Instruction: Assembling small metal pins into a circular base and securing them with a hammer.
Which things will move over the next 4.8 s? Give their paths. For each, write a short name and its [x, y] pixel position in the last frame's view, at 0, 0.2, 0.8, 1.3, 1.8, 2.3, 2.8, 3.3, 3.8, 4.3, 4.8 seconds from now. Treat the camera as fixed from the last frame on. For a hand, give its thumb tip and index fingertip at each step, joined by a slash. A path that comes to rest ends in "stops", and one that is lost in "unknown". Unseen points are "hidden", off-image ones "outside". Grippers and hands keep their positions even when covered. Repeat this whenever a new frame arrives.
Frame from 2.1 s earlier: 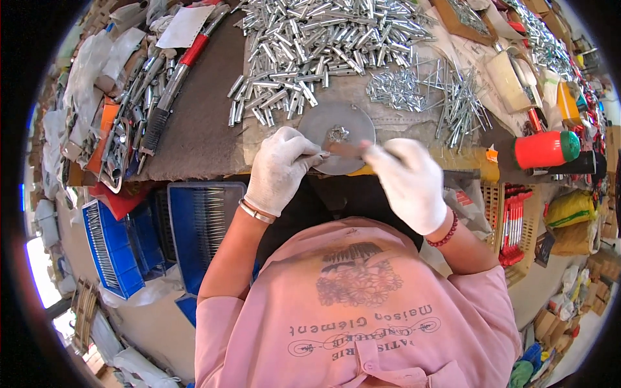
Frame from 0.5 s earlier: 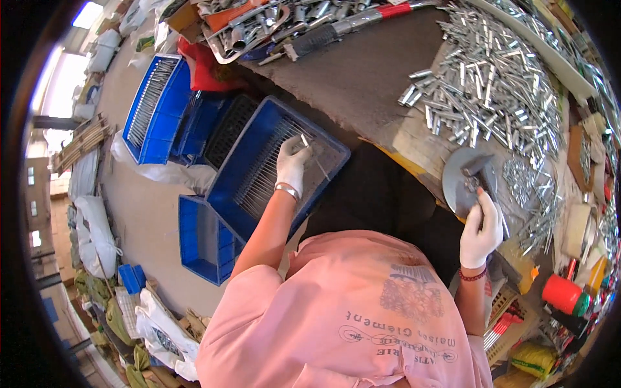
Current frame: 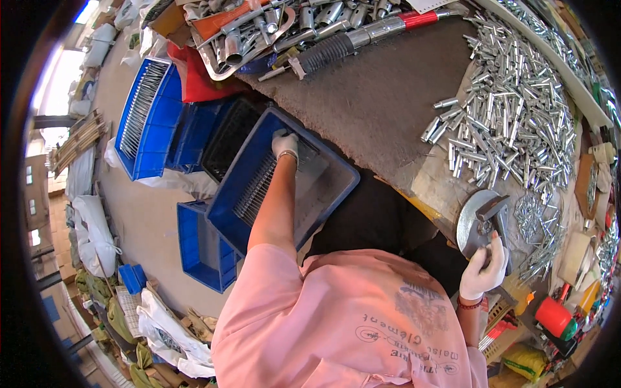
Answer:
short silver metal tube: hidden hidden hidden [412, 121] [459, 218] [456, 214] [456, 221] [459, 225] [457, 226] [460, 227] [464, 228]
thin metal rod: hidden hidden hidden hidden hidden hidden [467, 231] [464, 231] [474, 238] stops
left hand: [295, 135]/[286, 131] [292, 137]/[284, 134] [395, 119]/[390, 94] [408, 120]/[408, 105] [457, 223]/[461, 214] [451, 218]/[458, 214] [451, 225]/[458, 219] [451, 224]/[459, 222] stops
right hand: [484, 249]/[493, 237] [485, 248]/[494, 237] [477, 243]/[483, 236] [525, 279]/[530, 275] [529, 274]/[531, 269] [521, 260]/[523, 260] [474, 244]/[475, 243] [469, 243]/[469, 240] [523, 240]/[524, 238] [515, 230]/[516, 229] [477, 232]/[490, 205]

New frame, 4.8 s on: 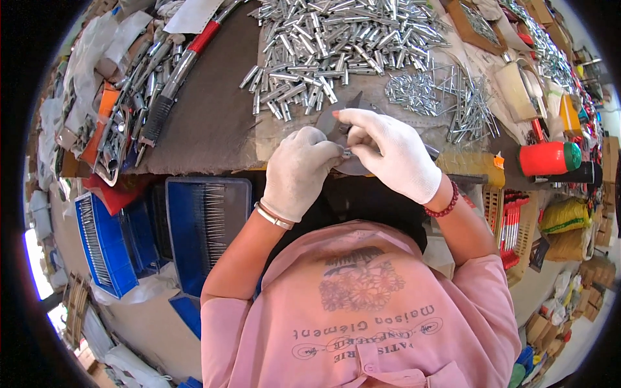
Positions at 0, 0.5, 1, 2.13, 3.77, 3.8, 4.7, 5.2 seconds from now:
hammer with dark wooden handle: [346, 109] [346, 109] [383, 134] [372, 130] [378, 124] stops
short silver metal tube: [344, 153] [343, 153] [341, 153] [333, 157] [212, 205] [215, 198] hidden hidden
thin metal rod: [370, 155] [371, 157] [372, 158] [363, 158] [231, 208] [233, 202] hidden hidden
left hand: [334, 160]/[334, 155] [336, 156]/[333, 151] [335, 161]/[332, 155] [328, 162]/[328, 154] [217, 200]/[211, 201] [217, 197]/[211, 199] [194, 134]/[181, 123] [246, 106]/[241, 83]
right hand: [359, 147]/[342, 115] [345, 157]/[318, 131] [406, 161]/[401, 133] [396, 153]/[386, 129] [406, 159]/[398, 141] [407, 160]/[399, 141] [392, 162]/[387, 153] [461, 142]/[462, 141]

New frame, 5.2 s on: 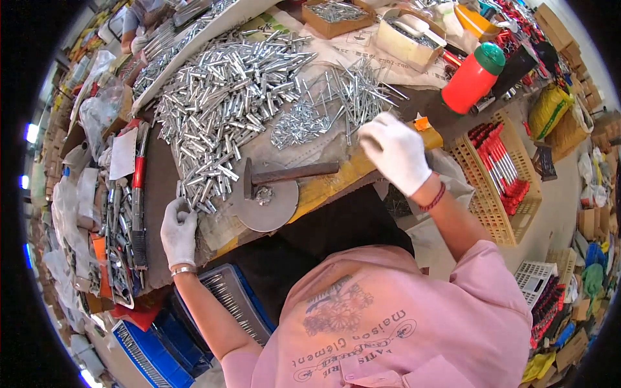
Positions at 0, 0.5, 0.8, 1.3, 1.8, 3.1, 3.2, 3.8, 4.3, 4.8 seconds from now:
short silver metal tube: [180, 192] [184, 215] [245, 225] [256, 230] [257, 222] [264, 226] [264, 226] [266, 222] [265, 220] [264, 217]
thin metal rod: hidden hidden hidden [272, 221] [273, 213] [284, 211] [284, 210] stops
left hand: [193, 215]/[181, 198] [187, 222]/[179, 209] [250, 229]/[246, 223] [258, 230]/[253, 225] [263, 227]/[257, 221] [263, 232]/[258, 227] [264, 231]/[259, 227] [265, 230]/[260, 226] stops
right hand: [365, 140]/[365, 139] [362, 138]/[358, 140] [304, 194]/[303, 194] [287, 216]/[289, 216] [289, 207]/[287, 207] [324, 135]/[322, 135] [326, 133]/[324, 132] [293, 189]/[293, 186] [271, 220]/[270, 216] [306, 187]/[288, 172]

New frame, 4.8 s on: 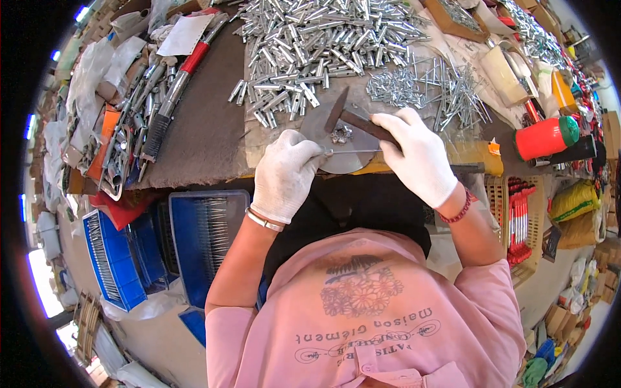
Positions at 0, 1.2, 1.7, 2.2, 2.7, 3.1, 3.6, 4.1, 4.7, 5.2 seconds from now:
short silver metal tube: [327, 152] [326, 161] [323, 163] [213, 211] [213, 210] hidden hidden hidden hidden hidden
thin metal rod: [355, 151] [349, 166] [339, 196] [238, 224] hidden hidden hidden hidden hidden hidden
left hand: [322, 162]/[320, 156] [321, 168]/[321, 156] [324, 179]/[304, 152] [219, 215]/[212, 212] [212, 215]/[205, 217] [161, 205]/[163, 204] [271, 106]/[267, 103] [318, 157]/[319, 150] [320, 162]/[319, 155] [321, 164]/[322, 156]
right hand: [388, 144]/[379, 121] [367, 175]/[374, 169] [344, 216]/[337, 205] [394, 148]/[385, 123] [403, 151]/[394, 128] [381, 155]/[374, 140] [399, 173]/[396, 164] [446, 123]/[446, 122] [362, 157]/[361, 156] [349, 160]/[349, 154]

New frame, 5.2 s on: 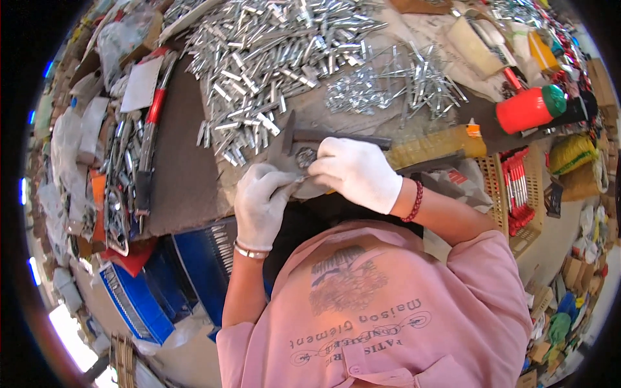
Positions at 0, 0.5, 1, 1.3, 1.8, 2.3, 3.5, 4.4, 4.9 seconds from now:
hammer with dark wooden handle: [328, 136] [328, 136] [328, 136] [328, 136] [328, 136] [328, 136] [319, 179] [329, 140] [329, 140]
short silver metal tube: [296, 179] [297, 181] [297, 181] [297, 180] [296, 177] hidden [296, 178] [301, 181] [242, 205]
thin metal rod: [309, 177] [324, 170] [327, 170] hidden hidden hidden hidden [322, 206] [272, 232]
left hand: [296, 188]/[294, 182] [296, 187]/[291, 181] [295, 186]/[292, 181] [295, 183]/[294, 179] [294, 186]/[290, 182] [292, 185]/[289, 180] [297, 186]/[292, 180] [300, 200]/[278, 171] [252, 218]/[229, 201]
right hand: [320, 179]/[319, 174] [397, 107]/[397, 106] [386, 116]/[391, 114] [394, 112]/[395, 111] [308, 172]/[300, 164] [295, 178]/[276, 161] [365, 183]/[338, 169] [335, 226]/[331, 216] [342, 190]/[330, 176]

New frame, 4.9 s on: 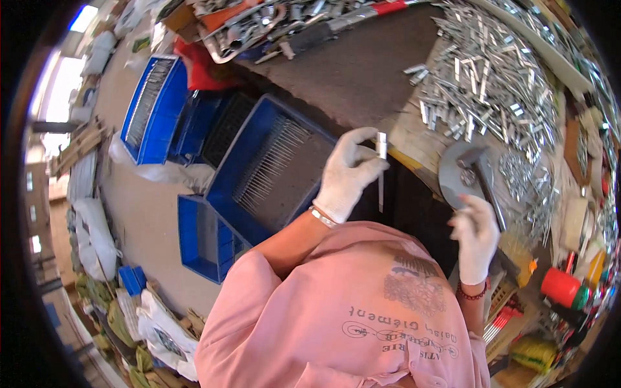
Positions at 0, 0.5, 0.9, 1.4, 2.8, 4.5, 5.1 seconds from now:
short silver metal tube: [382, 146] [279, 144] hidden hidden hidden hidden hidden
thin metal rod: [381, 189] [292, 157] hidden hidden hidden hidden hidden
left hand: [382, 163]/[372, 132] [279, 141]/[270, 138] [278, 132]/[272, 132] [406, 100]/[408, 88] [433, 180]/[437, 174] stops
right hand: [457, 217]/[459, 200] [479, 215]/[487, 200] [472, 212]/[479, 197] [460, 206]/[467, 197] [458, 195]/[458, 193] [475, 194]/[475, 193] [457, 192]/[458, 190]

